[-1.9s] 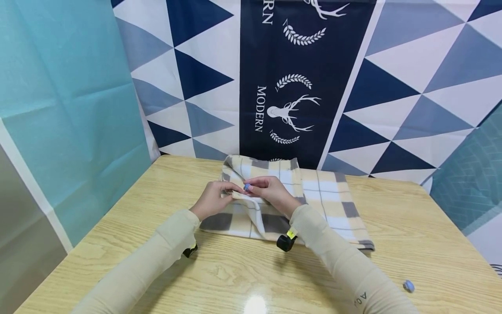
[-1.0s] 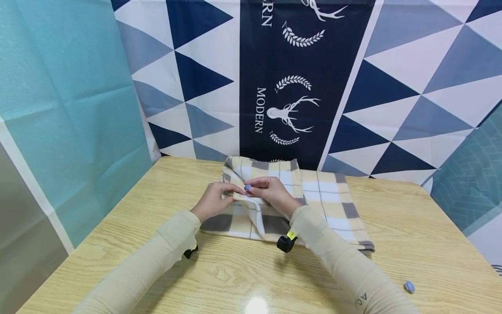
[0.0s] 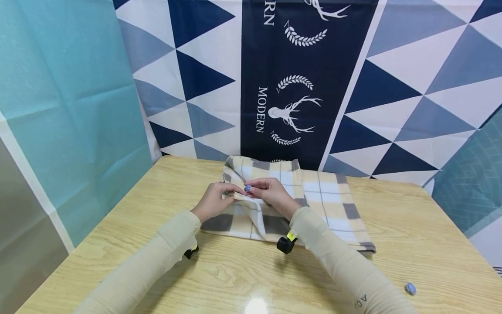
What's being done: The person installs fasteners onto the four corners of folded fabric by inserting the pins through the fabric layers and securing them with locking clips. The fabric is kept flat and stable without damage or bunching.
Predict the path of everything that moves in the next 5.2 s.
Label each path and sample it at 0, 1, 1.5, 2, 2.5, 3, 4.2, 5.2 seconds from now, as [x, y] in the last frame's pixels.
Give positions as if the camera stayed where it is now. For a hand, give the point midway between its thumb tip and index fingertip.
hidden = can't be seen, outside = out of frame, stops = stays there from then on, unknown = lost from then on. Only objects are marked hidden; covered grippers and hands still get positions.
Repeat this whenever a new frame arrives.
small blue fastener: [248, 188] [247, 188] [247, 189] [247, 190] [245, 192] [247, 189] [244, 195] [290, 166]
left hand: [250, 196] [248, 195] [248, 196] [249, 197] [248, 199] [250, 194] [248, 190] [214, 213]
right hand: [256, 187] [255, 188] [255, 187] [254, 189] [254, 191] [255, 188] [259, 200] [305, 174]

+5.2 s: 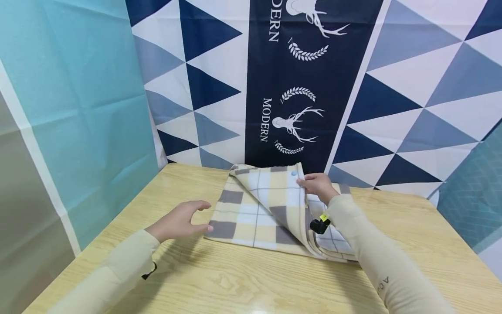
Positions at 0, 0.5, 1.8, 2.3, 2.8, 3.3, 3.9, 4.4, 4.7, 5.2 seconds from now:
beige plaid fabric: [289, 214] [288, 214] [290, 212] [292, 213] [292, 211] [298, 210] stops
left hand: [219, 217] [194, 245] [191, 251] [202, 248] [217, 236] [236, 207] [240, 200] [243, 191] stops
right hand: [308, 181] [311, 184] [243, 238] [244, 235] [239, 216] [251, 197] [249, 196] [248, 195] [245, 197] [244, 196]

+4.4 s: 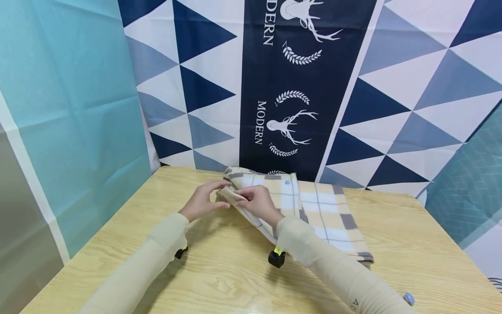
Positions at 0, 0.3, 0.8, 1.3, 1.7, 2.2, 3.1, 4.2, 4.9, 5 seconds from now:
small blue fastener: [409, 298] [409, 298] [409, 298] [409, 298] [409, 298] [409, 298] [409, 298] [308, 208] [247, 195] [245, 196]
left hand: [238, 194] [238, 198] [237, 197] [239, 197] [241, 193] [246, 199] [243, 207] [236, 211] [238, 205] [239, 204]
right hand: [242, 198] [240, 200] [238, 199] [243, 197] [243, 192] [266, 198] [404, 276] [316, 211] [253, 192] [252, 193]

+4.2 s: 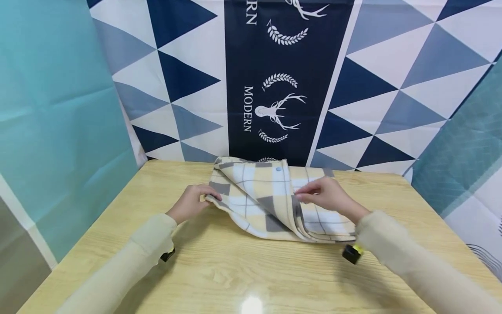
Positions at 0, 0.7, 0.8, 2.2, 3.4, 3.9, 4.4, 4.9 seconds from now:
small blue fastener: [297, 195] [236, 185] [234, 186] [226, 184] [218, 212] [211, 224] [216, 221] [216, 221]
left hand: [225, 201] [227, 195] [228, 195] [231, 189] [219, 216] [211, 238] [268, 189] [294, 167]
right hand: [306, 198] [243, 182] [241, 182] [234, 183] [335, 203] [337, 211] stops

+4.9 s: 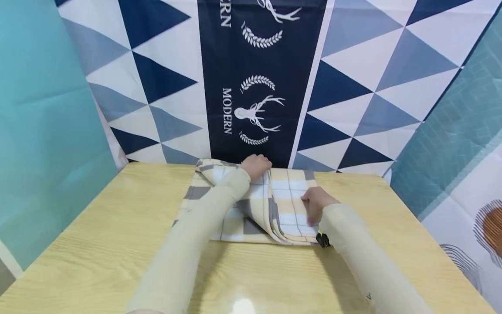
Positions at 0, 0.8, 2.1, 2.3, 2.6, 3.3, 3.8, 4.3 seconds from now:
left hand: [274, 168] [235, 175] [197, 221] [216, 195] [246, 179] [280, 175] [270, 173] unknown

